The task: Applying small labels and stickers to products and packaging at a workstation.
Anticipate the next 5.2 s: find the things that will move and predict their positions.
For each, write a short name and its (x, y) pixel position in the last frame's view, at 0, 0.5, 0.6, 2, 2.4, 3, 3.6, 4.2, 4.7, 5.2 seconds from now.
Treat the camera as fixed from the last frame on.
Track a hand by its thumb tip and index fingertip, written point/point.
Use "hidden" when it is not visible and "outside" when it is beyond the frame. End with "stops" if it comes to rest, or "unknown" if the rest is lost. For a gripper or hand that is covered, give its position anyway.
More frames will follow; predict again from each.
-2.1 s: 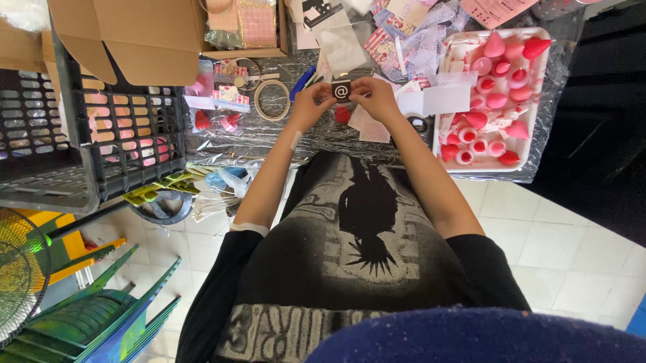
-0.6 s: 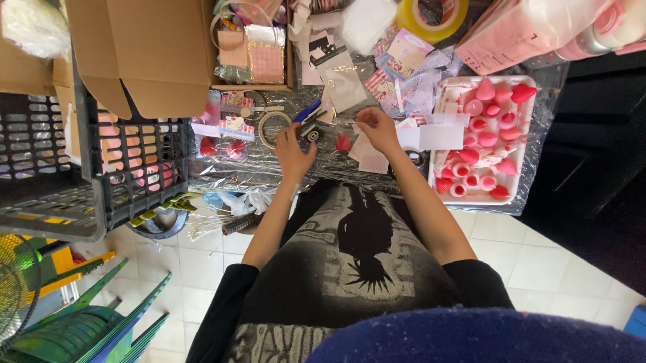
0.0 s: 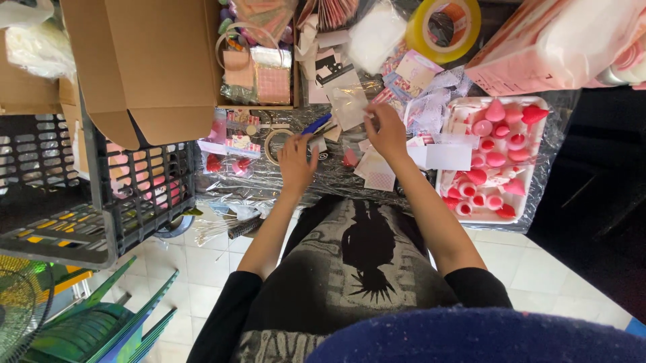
white card with round black logo: (325, 69) (322, 79) (323, 87) (323, 101) (322, 100) (311, 186) (309, 187) stops
flat clear plastic bag: (347, 99) (345, 97) (346, 106) (361, 120) stops
left hand: (316, 148)/(309, 134) (332, 105)/(329, 95) (334, 109)/(332, 98) (319, 93)/(314, 82) (316, 90)/(309, 96) (306, 189)/(301, 191) (344, 164)/(348, 150) (346, 157)/(344, 149) (342, 158)/(341, 154) (341, 162)/(341, 156)
right hand: (365, 120)/(368, 110) (346, 119)/(349, 98) (344, 116)/(341, 93) (376, 158)/(373, 147) (377, 160)/(372, 149) (366, 162)/(365, 150) (365, 154)/(367, 148) (368, 157)/(368, 146) (366, 159)/(367, 153) (365, 164)/(364, 152)

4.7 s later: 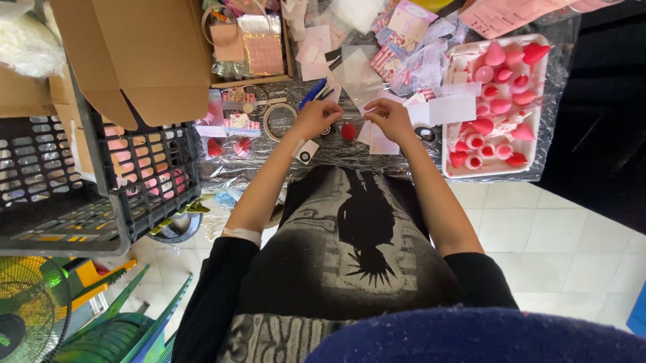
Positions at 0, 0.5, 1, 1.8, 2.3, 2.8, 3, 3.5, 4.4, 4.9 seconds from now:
right hand: (366, 117)/(367, 110) (365, 121)/(363, 108) (363, 122)/(361, 115) (360, 130)/(360, 122) (358, 121)/(355, 121) (359, 116)/(357, 116) (360, 116)/(357, 117) (357, 130)/(358, 119) (356, 121)/(359, 116) (356, 115)/(359, 116)

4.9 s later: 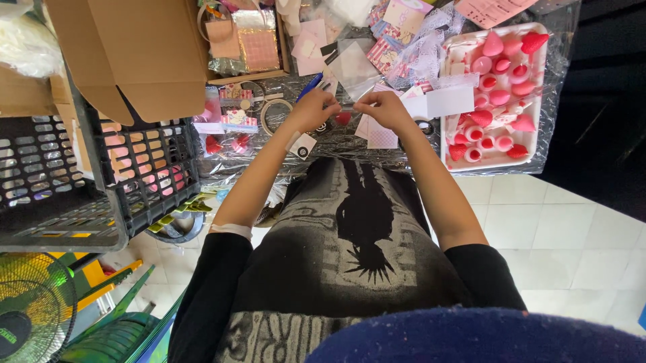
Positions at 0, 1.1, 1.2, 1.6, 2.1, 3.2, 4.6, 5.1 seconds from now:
red sponge in small clear bag: (343, 117) (343, 118) (343, 118) (344, 119) (347, 99) (351, 117) stops
left hand: (340, 109)/(334, 107) (337, 114)/(327, 120) (337, 115)/(326, 119) (339, 111)/(331, 114) (342, 118)/(343, 111) (345, 135)/(338, 134) (349, 139)/(345, 139) (345, 134)/(341, 133)
right hand: (356, 108)/(358, 109) (353, 119)/(354, 114) (353, 118)/(356, 114) (354, 115)/(356, 113) (364, 119)/(363, 114) (365, 133)/(370, 133) (362, 136)/(367, 134) (360, 133)/(366, 132)

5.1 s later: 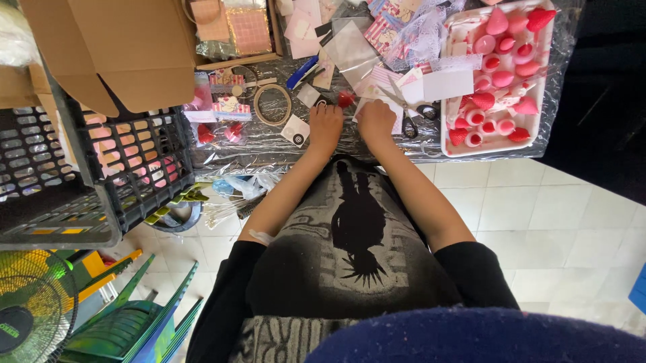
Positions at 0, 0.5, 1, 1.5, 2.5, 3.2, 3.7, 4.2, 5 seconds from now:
black folded card with @ logo: (318, 102) (318, 102) (318, 102) hidden hidden (370, 65) (353, 40) (342, 51) (373, 41)
red sponge in small clear bag: (345, 100) (349, 100) (348, 99) (346, 93) (282, 66) (309, 82) (327, 83) stops
left hand: (341, 118)/(337, 116) (338, 126)/(342, 116) (339, 119)/(337, 116) (338, 106)/(338, 93) (276, 61)/(272, 57) (295, 60)/(295, 61) (319, 59)/(319, 59) (326, 54)/(325, 53) (324, 57)/(322, 58)
right hand: (357, 116)/(363, 114) (360, 115)/(366, 108) (357, 120)/(357, 114) (354, 101)/(360, 97) (334, 80)/(332, 69) (367, 62)/(361, 50) (359, 30)/(363, 29) (344, 50)/(350, 35) (381, 39)/(375, 27)

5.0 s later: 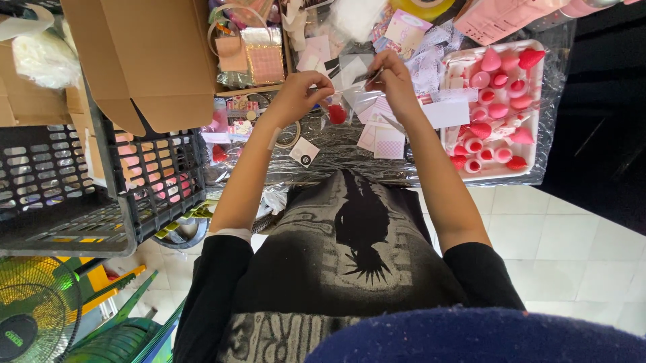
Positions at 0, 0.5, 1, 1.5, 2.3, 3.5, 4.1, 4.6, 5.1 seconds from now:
black folded card with @ logo: (373, 78) (364, 87) (359, 104) (365, 108) (363, 85) (350, 96) (347, 94) (347, 94) (349, 89)
left hand: (330, 90)/(329, 91) (328, 94)/(326, 95) (325, 89)/(325, 89) (327, 88)/(324, 89) (340, 98)/(338, 97) (337, 97)/(336, 89) (335, 95)/(331, 92) (334, 95)/(331, 92) (343, 101)/(340, 89)
right hand: (381, 76)/(376, 66) (360, 93)/(361, 72) (343, 115)/(342, 106) (347, 116)/(344, 106) (353, 75)/(358, 55) (350, 98)/(349, 82) (346, 94)/(346, 78) (347, 94)/(346, 78) (350, 89)/(351, 75)

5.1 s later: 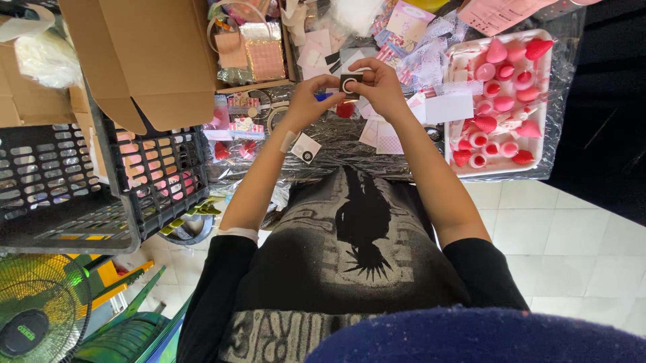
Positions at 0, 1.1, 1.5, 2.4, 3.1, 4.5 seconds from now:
black folded card with @ logo: (350, 84) (323, 63) (317, 131) hidden hidden hidden
red sponge in small clear bag: (345, 108) (341, 100) (350, 93) (355, 113) stops
left hand: (343, 97)/(340, 84) (321, 76)/(318, 71) (308, 138)/(309, 127) (345, 137)/(342, 135) (347, 137)/(340, 135) (348, 138)/(346, 137)
right hand: (350, 84)/(351, 69) (358, 83)/(357, 80) (362, 90)/(363, 85) (364, 137)/(367, 135) (367, 135)/(372, 132) (368, 144)/(367, 137)

